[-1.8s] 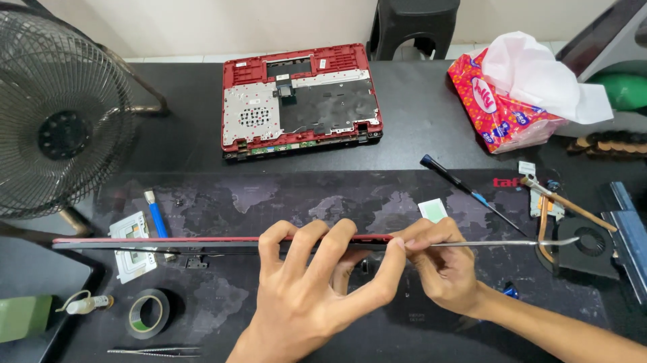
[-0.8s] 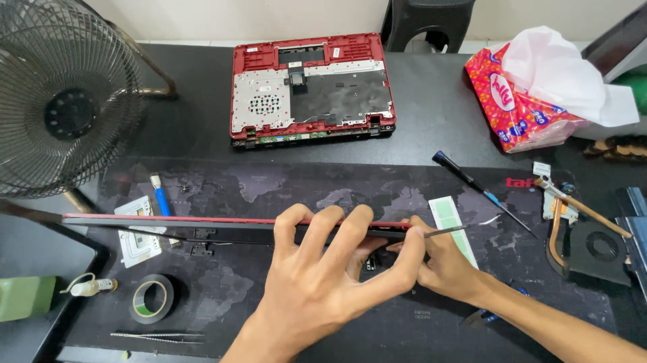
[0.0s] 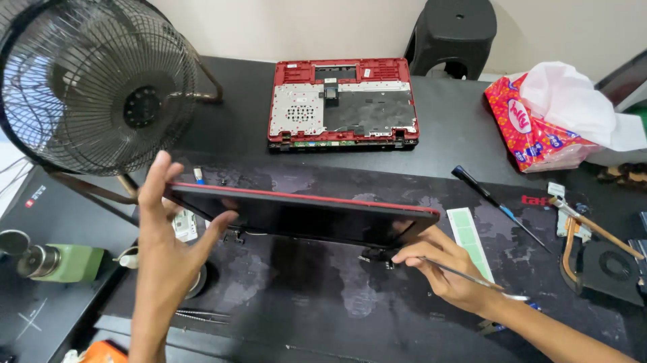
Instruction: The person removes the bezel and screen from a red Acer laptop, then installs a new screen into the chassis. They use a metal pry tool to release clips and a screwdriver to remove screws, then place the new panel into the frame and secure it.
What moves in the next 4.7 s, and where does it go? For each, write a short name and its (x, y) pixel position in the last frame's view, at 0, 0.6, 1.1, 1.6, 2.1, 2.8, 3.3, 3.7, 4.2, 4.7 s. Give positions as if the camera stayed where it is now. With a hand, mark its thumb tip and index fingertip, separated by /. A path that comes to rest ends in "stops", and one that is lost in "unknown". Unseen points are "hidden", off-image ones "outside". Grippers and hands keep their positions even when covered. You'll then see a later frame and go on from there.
red laptop lid with screen: (301, 214) (321, 232) (336, 237) (331, 234) (314, 226) (303, 227) stops
black screen bezel: (301, 238) (327, 289) (329, 289) (342, 292) (314, 256) (293, 259) (292, 260) (296, 262) (296, 261) (311, 250)
metal pry tool: (465, 275) (441, 197) (435, 209) (433, 209) (474, 173) (513, 261) (509, 283) (485, 299) (442, 318) (431, 296)
left hand: (233, 220)/(171, 165) (245, 227)/(214, 186) (273, 257)/(253, 226) (364, 307)/(365, 260) (319, 261)/(341, 231) (330, 262)/(343, 233) (335, 268)/(344, 234) (338, 268)/(344, 235) (338, 265)/(339, 234) (317, 255)/(281, 226)
right hand: (411, 261)/(402, 258) (433, 223)/(426, 243) (440, 219)/(440, 242) (439, 219)/(438, 242) (467, 207)/(458, 220) (423, 282)/(420, 266) (413, 286)/(409, 274) (396, 287)/(391, 279) (362, 291)/(358, 281) (355, 276)/(351, 267)

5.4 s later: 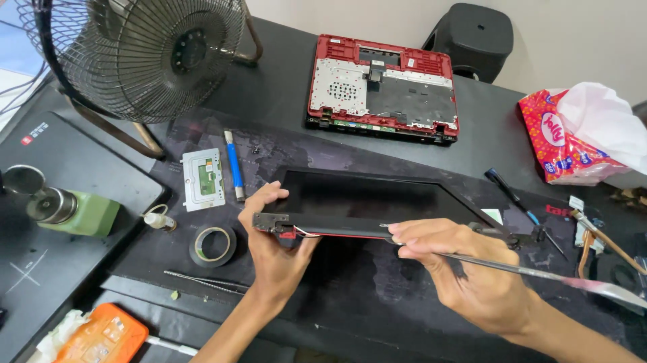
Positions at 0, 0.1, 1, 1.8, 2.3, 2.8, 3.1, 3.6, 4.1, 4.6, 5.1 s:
red laptop lid with screen: (366, 205) (367, 205) (366, 201) (424, 128) (405, 214) (401, 221) (402, 226) (394, 225) (398, 226) (404, 229) (410, 229)
black screen bezel: (372, 225) (366, 225) (350, 235) hidden hidden hidden hidden hidden hidden hidden hidden
metal pry tool: (505, 267) (496, 261) (483, 263) (627, 244) (569, 320) outside outside (635, 319) (642, 321) (551, 330) (502, 353)
left hand: (321, 224)/(272, 192) (324, 225)/(275, 196) (341, 247)/(329, 228) (367, 141)/(366, 118) (361, 262)/(374, 224) (373, 270)/(376, 229) (360, 262)/(364, 222) (357, 266)/(362, 228) (363, 265)/(361, 230) (373, 279)/(376, 239) (387, 290)/(384, 247)
right hand: (412, 249)/(415, 239) (397, 253)/(402, 242) (386, 264)/(395, 255) (547, 225)/(580, 217) (529, 303)/(578, 310) (588, 247)/outside (574, 261)/(646, 280) (547, 279)/(609, 290) (552, 278)/(619, 289) (496, 308)/(557, 328) (451, 333)/(493, 349)

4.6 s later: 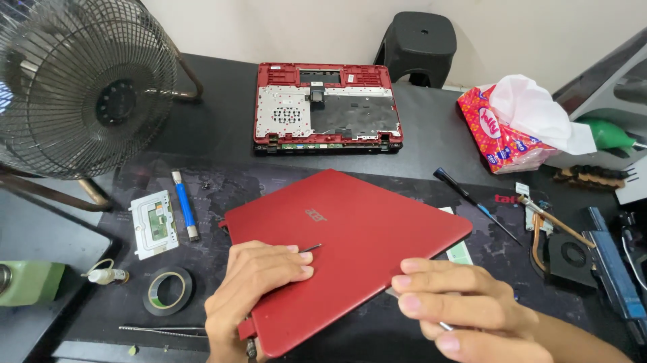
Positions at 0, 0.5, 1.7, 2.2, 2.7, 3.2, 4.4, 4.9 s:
red laptop lid with screen: (342, 245) (345, 246) (344, 239) (325, 188) (302, 212) (297, 239) (322, 234) (322, 234)
black screen bezel: hidden hidden hidden (281, 280) (293, 270) (296, 300) (339, 272) (298, 230)
metal pry tool: (450, 328) outside (464, 189) (478, 212) (464, 210) stops
left hand: (293, 307)/(299, 265) (314, 314)/(304, 273) (311, 328)/(313, 267) (247, 208)/(210, 179) (223, 221)/(214, 213) (218, 279)/(190, 239) (230, 290)/(232, 264) (198, 282)/(178, 235)
right hand: (414, 313)/(455, 325) (379, 344)/(402, 356) (451, 219)/(453, 201) (484, 236)/(483, 219) (463, 237)/(412, 242) (411, 259)/(397, 233) (417, 179)/(414, 164) (445, 193)/(447, 170)

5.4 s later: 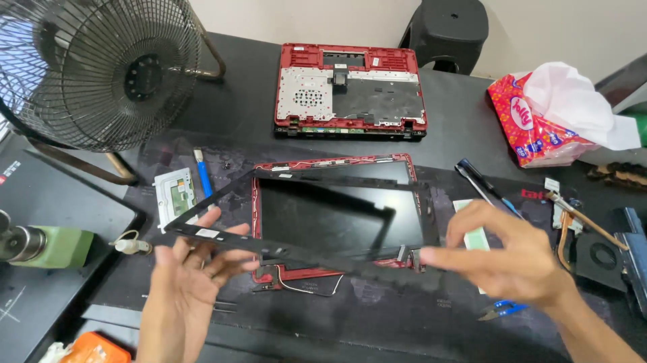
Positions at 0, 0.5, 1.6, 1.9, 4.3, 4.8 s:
black screen bezel: (303, 217) (297, 254) (353, 160) (350, 121) (356, 117) (356, 117)
black and blue screwdriver: (500, 199) (500, 199) hidden hidden (540, 189) (569, 166)
left hand: (167, 243)/(218, 213) (212, 265)/(234, 226) (279, 160)/(275, 128) (278, 111)/(271, 91) (507, 199)/(510, 192) (513, 184)/(516, 179)
right hand: (450, 263)/(431, 253) (410, 301)/(404, 256) (440, 131)/(444, 103) (423, 107)/(433, 77) unknown

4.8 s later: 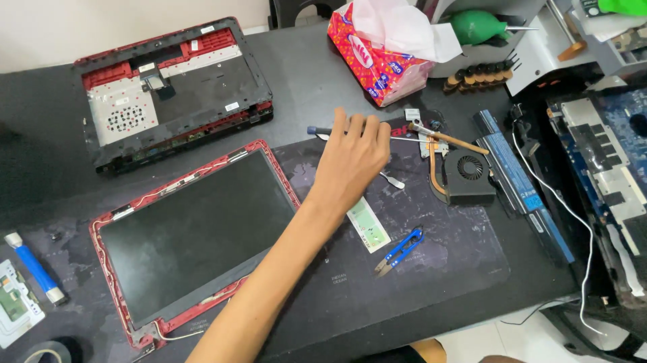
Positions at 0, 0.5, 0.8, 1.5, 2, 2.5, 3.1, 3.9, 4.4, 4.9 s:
black and blue screwdriver: (369, 135) (295, 187) (318, 208) (327, 188) (325, 189) (323, 197) (315, 190) (321, 194) (320, 199) (315, 196)
left hand: (373, 145)/(374, 139) (308, 208)/(300, 198) (307, 205)/(312, 206) (312, 210)/(314, 207) (308, 210)/(310, 201) (310, 211)/(309, 202) (310, 203)/(323, 195) (318, 214)/(323, 201) (317, 218)/(314, 211) (322, 222)/(302, 211)

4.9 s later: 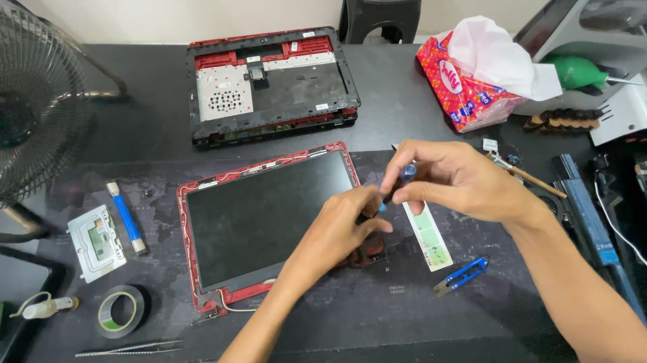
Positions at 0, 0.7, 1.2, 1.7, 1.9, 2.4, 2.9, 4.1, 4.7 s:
black and blue screwdriver: (390, 196) (389, 194) (388, 195) (394, 180) (381, 182) (325, 190) (323, 188) (445, 151) (433, 162)
left hand: (388, 224)/(370, 210) (373, 226)/(366, 215) (367, 229)/(366, 215) (357, 221)/(356, 213) (322, 226)/(317, 216) (121, 199)/(113, 198) (128, 202)/(123, 192) (248, 276)/(210, 210) (240, 296)/(221, 211)
right hand: (400, 198)/(391, 188) (406, 193)/(386, 181) (407, 189)/(388, 176) (421, 171)/(412, 150) (418, 172)/(413, 151) (360, 182)/(355, 153) (357, 176)/(349, 150) (405, 132)/(404, 116) (320, 181)/(313, 160)

